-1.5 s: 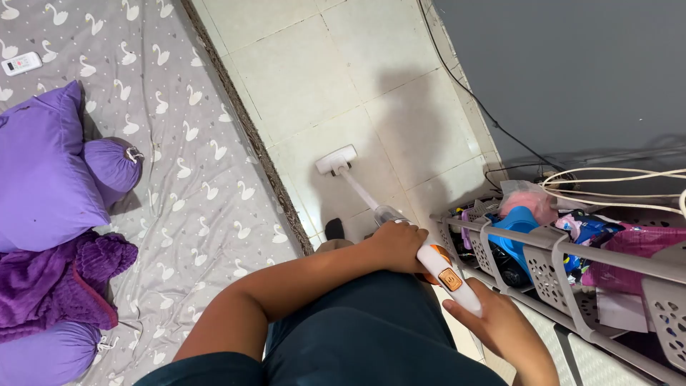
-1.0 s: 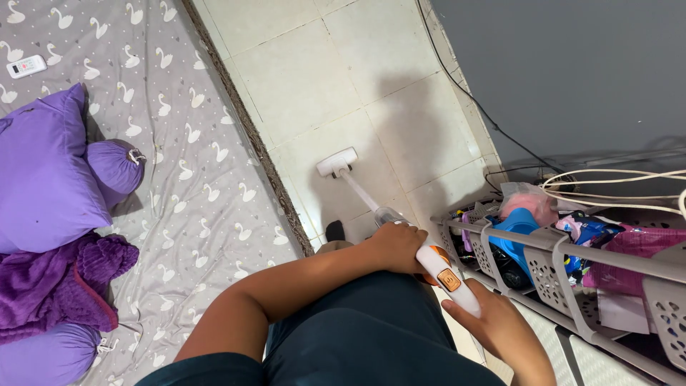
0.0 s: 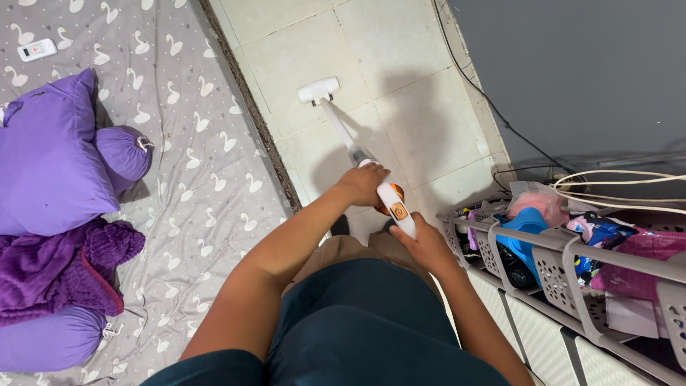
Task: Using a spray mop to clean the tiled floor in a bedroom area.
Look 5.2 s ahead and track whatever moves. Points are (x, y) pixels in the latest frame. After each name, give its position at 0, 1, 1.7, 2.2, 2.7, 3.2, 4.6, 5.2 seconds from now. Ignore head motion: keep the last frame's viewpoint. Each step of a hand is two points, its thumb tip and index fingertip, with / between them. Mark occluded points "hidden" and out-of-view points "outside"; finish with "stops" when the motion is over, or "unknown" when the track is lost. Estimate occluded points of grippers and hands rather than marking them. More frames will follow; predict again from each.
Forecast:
white and orange stick vacuum cleaner: (360, 159) (381, 214) (377, 194) (359, 135) (357, 115) (385, 133) (348, 117) (274, 74)
left hand: (383, 209)/(388, 172) (432, 269)/(411, 244) (429, 253)/(413, 217) (405, 168)/(396, 142) (408, 144)/(396, 120) (449, 161)/(427, 149) (400, 146)/(390, 120) (312, 118)/(315, 90)
right hand: (390, 228)/(405, 226) (441, 298)/(455, 303) (439, 275)/(444, 268) (418, 190)/(430, 183) (427, 160)/(438, 155) (472, 175)/(486, 177) (416, 163)/(429, 158) (310, 125)/(333, 125)

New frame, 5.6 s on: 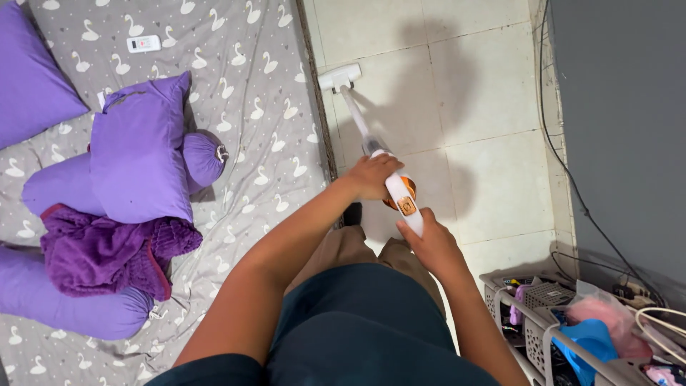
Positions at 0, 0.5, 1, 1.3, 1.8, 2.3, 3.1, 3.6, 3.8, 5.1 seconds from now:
white and orange stick vacuum cleaner: (374, 147) (399, 200) (393, 189) (381, 158) (379, 146) (401, 188) (472, 300) (487, 342) (485, 330) (472, 163)
left hand: (393, 199)/(402, 166) (437, 273)/(428, 237) (418, 264)/(424, 218) (395, 215)/(410, 182) (393, 201)/(406, 168) (431, 257)/(427, 221) (512, 381)/(498, 339) outside/(508, 383) outside/(504, 365) (471, 225)/(482, 194)
right hand: (396, 224)/(415, 221) (443, 300)/(460, 294) (426, 285)/(439, 288) (404, 242)/(420, 241) (399, 225)/(416, 224) (439, 281)/(453, 282) outside outside outside (490, 249)/(499, 251)

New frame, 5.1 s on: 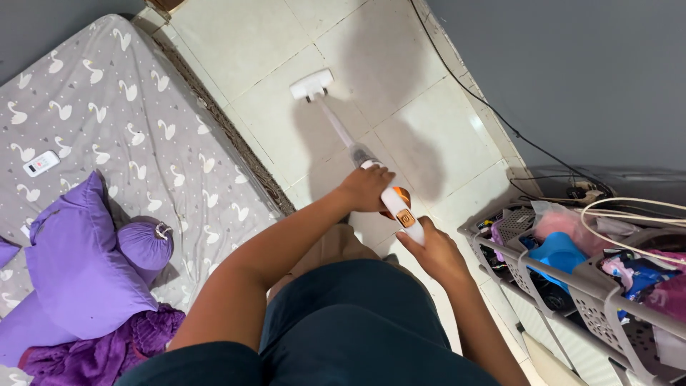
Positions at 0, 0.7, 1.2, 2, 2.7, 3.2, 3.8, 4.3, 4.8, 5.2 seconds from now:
white and orange stick vacuum cleaner: (361, 157) (413, 229) (466, 299) (525, 343) (482, 287) (479, 289) (486, 293) (510, 269) (535, 252) (530, 269)
left hand: (391, 210)/(392, 175) (453, 282)/(441, 253) (508, 367)/(498, 333) outside (444, 335)/(459, 330) (432, 332)/(449, 329) (445, 335)/(465, 331) (468, 304)/(489, 302) (494, 284)/(512, 282) (485, 306)/(492, 300)
right hand: (397, 235)/(415, 229) (472, 321)/(484, 309) outside outside (432, 364)/(432, 369) (432, 365)/(431, 366) (446, 370)/(442, 377) (471, 333)/(466, 339) (495, 308)/(491, 316) (499, 338)/(489, 344)

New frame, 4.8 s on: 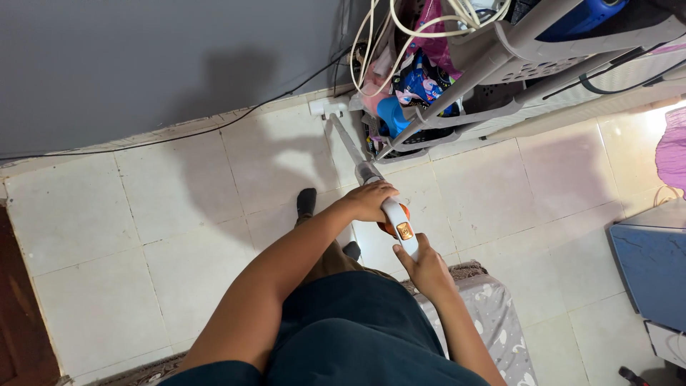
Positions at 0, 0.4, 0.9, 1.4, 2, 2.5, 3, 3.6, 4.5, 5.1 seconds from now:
white and orange stick vacuum cleaner: (368, 174) (376, 193) (398, 239) (392, 227) (367, 185) (366, 178) (381, 218) (397, 250) (372, 198) (357, 178)
left hand: (386, 220)/(396, 193) (400, 242)/(400, 228) (438, 305)/(430, 274) (428, 289)/(421, 260) (385, 232)/(397, 209) (386, 223)/(398, 198) (413, 268)/(409, 251) (438, 317)/(431, 281) (402, 255)/(403, 222) (380, 226)/(390, 197)
right hand: (394, 248)/(408, 243) (411, 273)/(423, 270) (452, 334)/(462, 321) (439, 317)/(446, 309) (392, 264)/(406, 263) (392, 251)/(406, 253) (423, 302)/(432, 302) (453, 344)/(461, 329) (406, 278)/(419, 282) (385, 252)/(401, 253)

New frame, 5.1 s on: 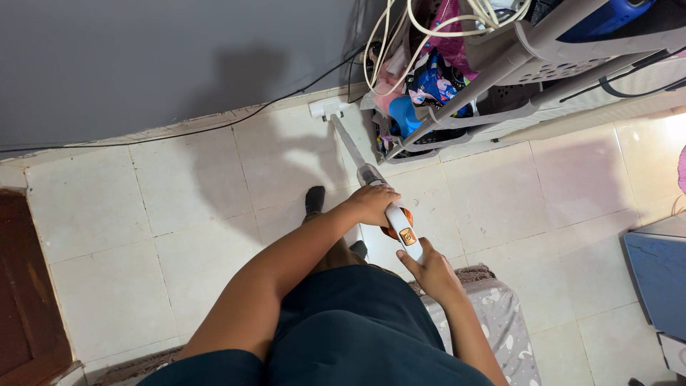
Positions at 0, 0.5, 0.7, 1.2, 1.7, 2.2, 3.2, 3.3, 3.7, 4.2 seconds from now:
white and orange stick vacuum cleaner: (370, 177) (382, 204) (390, 224) (403, 247) (404, 240) (393, 219) (370, 186) (374, 197) (397, 249) (391, 242)
left hand: (390, 225)/(401, 197) (415, 258)/(407, 237) (429, 284)/(420, 256) (447, 306)/(440, 277) (445, 304)/(438, 268) (427, 288)/(424, 253) (395, 236)/(405, 209) (404, 248)/(398, 233) (444, 315)/(428, 284) (436, 300)/(426, 274)
right hand: (396, 252)/(411, 254) (421, 286)/(432, 287) (439, 310)/(444, 303) (460, 339)/(472, 327) (460, 332)/(472, 324) (438, 308)/(449, 299) (401, 268)/(417, 264) (411, 279)/(424, 274) (455, 344)/(469, 326) (451, 334)/(455, 319)

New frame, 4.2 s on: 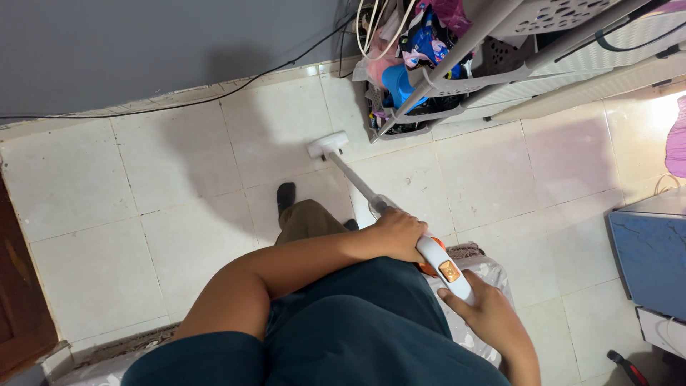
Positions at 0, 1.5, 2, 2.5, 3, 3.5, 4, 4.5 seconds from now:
white and orange stick vacuum cleaner: (383, 206) (301, 132) (323, 204) (343, 250) (337, 225) (305, 173) (281, 125) (278, 119)
left hand: (427, 262)/(417, 239) (319, 185)/(334, 170) (353, 266)/(357, 244) (379, 322)/(376, 284) (373, 293)/(370, 262) (336, 230)/(340, 211) (309, 189)/(315, 169) (303, 182)/(310, 163)
right hand: (441, 290)/(446, 278) (310, 216)/(328, 223) (346, 296)/(361, 298) (377, 358)/(394, 349) (370, 322)/(386, 328) (325, 256)/(341, 263) (283, 201)/(303, 212) (280, 194)/(300, 208)

